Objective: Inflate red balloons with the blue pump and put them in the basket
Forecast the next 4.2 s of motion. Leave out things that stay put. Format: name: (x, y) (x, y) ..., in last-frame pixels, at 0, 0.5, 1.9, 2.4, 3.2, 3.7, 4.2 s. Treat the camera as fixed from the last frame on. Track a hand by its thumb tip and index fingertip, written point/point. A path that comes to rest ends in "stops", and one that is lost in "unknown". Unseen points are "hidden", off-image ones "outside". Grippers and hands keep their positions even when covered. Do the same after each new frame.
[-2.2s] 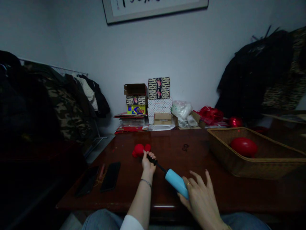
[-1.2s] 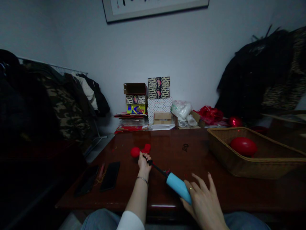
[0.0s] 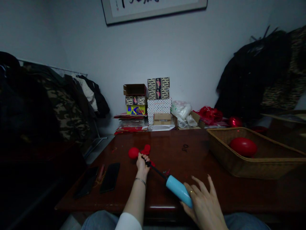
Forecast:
blue hand pump: (176, 187) (169, 180) (166, 178) (170, 184) (168, 180) (165, 180) (177, 188)
red balloon: (133, 153) (140, 155) (139, 156) (134, 155) (136, 153) (136, 155) (133, 153)
left hand: (140, 152)/(142, 156) (147, 155)/(149, 159) (145, 156)/(148, 160) (141, 154)/(143, 159) (142, 152)/(146, 157) (143, 155)/(145, 159) (139, 152)/(140, 156)
right hand: (185, 199)/(184, 184) (174, 188)/(176, 177) (170, 187)/(172, 175) (175, 194)/(176, 181) (174, 188)/(174, 176) (170, 188)/(171, 175) (184, 199)/(183, 185)

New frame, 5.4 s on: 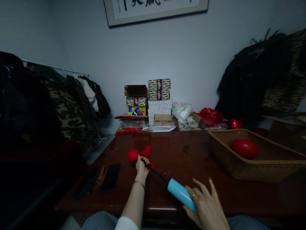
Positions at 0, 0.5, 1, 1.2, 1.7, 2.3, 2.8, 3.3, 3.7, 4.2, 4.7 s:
blue hand pump: (178, 191) (173, 185) (166, 179) (169, 184) (179, 192) (167, 179) (173, 187) (176, 189) (167, 178) (168, 182) (178, 189)
red balloon: (133, 155) (137, 156) (141, 156) (136, 157) (134, 155) (142, 156) (135, 155) (132, 155) (139, 154) (138, 156) (134, 154)
left hand: (140, 155)/(142, 158) (144, 155)/(146, 159) (148, 157)/(150, 160) (144, 156)/(146, 160) (141, 154)/(143, 158) (149, 156)/(152, 161) (142, 154)/(144, 158) (140, 154)/(142, 158) (147, 155)/(149, 158) (145, 155)/(147, 159) (141, 153)/(143, 157)
right hand: (186, 203)/(184, 187) (178, 194)/(179, 181) (170, 188)/(172, 175) (174, 193)/(176, 179) (186, 203)/(185, 189) (171, 187)/(173, 176) (179, 198)/(179, 184) (183, 200)/(182, 186) (171, 186)/(172, 175) (174, 192)/(174, 179) (184, 201)/(184, 186)

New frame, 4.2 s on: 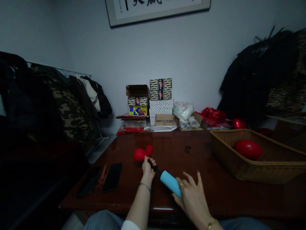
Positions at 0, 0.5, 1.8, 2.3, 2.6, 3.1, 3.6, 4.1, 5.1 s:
blue hand pump: (170, 182) (180, 189) (179, 190) (172, 182) (168, 179) (169, 179) (169, 177) (166, 177) (174, 185)
left hand: (146, 155)/(148, 159) (142, 153)/(145, 156) (141, 152)/(143, 155) (148, 154)/(150, 159) (146, 153)/(150, 159) (149, 154)/(151, 155) (147, 154)/(151, 157) (150, 154)/(152, 158) (144, 153)/(145, 156)
right hand: (176, 192)/(176, 179) (186, 201)/(186, 187) (188, 204)/(186, 188) (178, 191)/(178, 180) (173, 187)/(174, 178) (175, 188)/(175, 177) (175, 186)/(175, 176) (172, 185)/(174, 174) (180, 195)/(180, 182)

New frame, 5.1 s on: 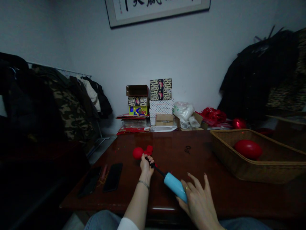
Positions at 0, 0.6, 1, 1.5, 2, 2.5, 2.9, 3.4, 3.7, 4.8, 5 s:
blue hand pump: (174, 185) (164, 177) (175, 188) (177, 187) (167, 178) (179, 189) (178, 188) (165, 175) (168, 179) (166, 173) (165, 175)
left hand: (144, 153)/(145, 156) (148, 155)/(150, 158) (144, 154)/(145, 158) (145, 152)/(147, 157) (149, 154)/(151, 157) (145, 154)/(146, 157) (146, 152)/(147, 155) (150, 153)/(151, 157) (149, 152)/(149, 156) (148, 148)/(151, 154) (147, 149)/(150, 155)
right hand: (180, 195)/(180, 182) (168, 185)/(171, 174) (180, 198)/(181, 185) (183, 196)/(183, 185) (170, 185)/(173, 174) (185, 201)/(185, 187) (185, 198)/(186, 186) (169, 182)/(172, 174) (172, 187)/(175, 176) (170, 181)/(173, 172) (169, 184)/(173, 173)

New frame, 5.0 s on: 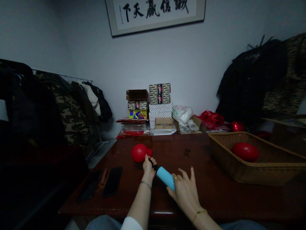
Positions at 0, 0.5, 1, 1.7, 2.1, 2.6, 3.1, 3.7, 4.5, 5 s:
blue hand pump: (165, 178) (177, 190) (172, 183) (171, 187) (178, 193) (167, 179) (172, 189) (175, 189) (170, 185) (178, 191)
red balloon: (140, 153) (133, 153) (139, 154) (137, 156) (135, 158) (143, 156) (137, 156) (136, 156) (139, 154) (136, 156)
left hand: (147, 153)/(150, 158) (141, 153)/(142, 156) (145, 153)/(148, 158) (144, 155)/(147, 160) (142, 155)/(145, 159) (149, 156)/(152, 161) (144, 155)/(146, 159) (143, 154)/(146, 159) (145, 153)/(148, 159) (143, 153)/(146, 157)
right hand: (169, 186)/(172, 176) (184, 202)/(183, 188) (176, 191)/(178, 181) (177, 197)/(178, 185) (184, 206)/(184, 192) (170, 187)/(173, 179) (178, 200)/(179, 186) (181, 200)/(181, 188) (176, 196)/(177, 184) (184, 203)/(184, 191)

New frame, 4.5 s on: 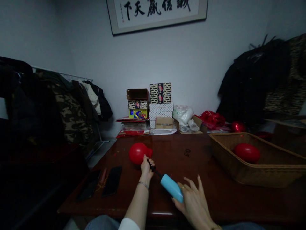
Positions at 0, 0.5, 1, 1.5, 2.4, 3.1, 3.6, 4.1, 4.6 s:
blue hand pump: (170, 186) (178, 192) (168, 179) (175, 190) (169, 181) (178, 192) (174, 185) (168, 181) (182, 195)
left hand: (145, 153)/(148, 159) (143, 153)/(146, 157) (150, 154)/(153, 159) (145, 154)/(147, 159) (152, 156)/(153, 161) (144, 154)/(147, 159) (149, 154)/(152, 159) (149, 154)/(151, 160) (144, 151)/(146, 155)
right hand: (176, 197)/(177, 185) (184, 204)/(184, 192) (172, 186)/(174, 178) (181, 201)/(181, 188) (173, 189)/(175, 180) (184, 205)/(185, 192) (179, 194)/(180, 183) (173, 190)/(175, 179) (189, 210)/(189, 196)

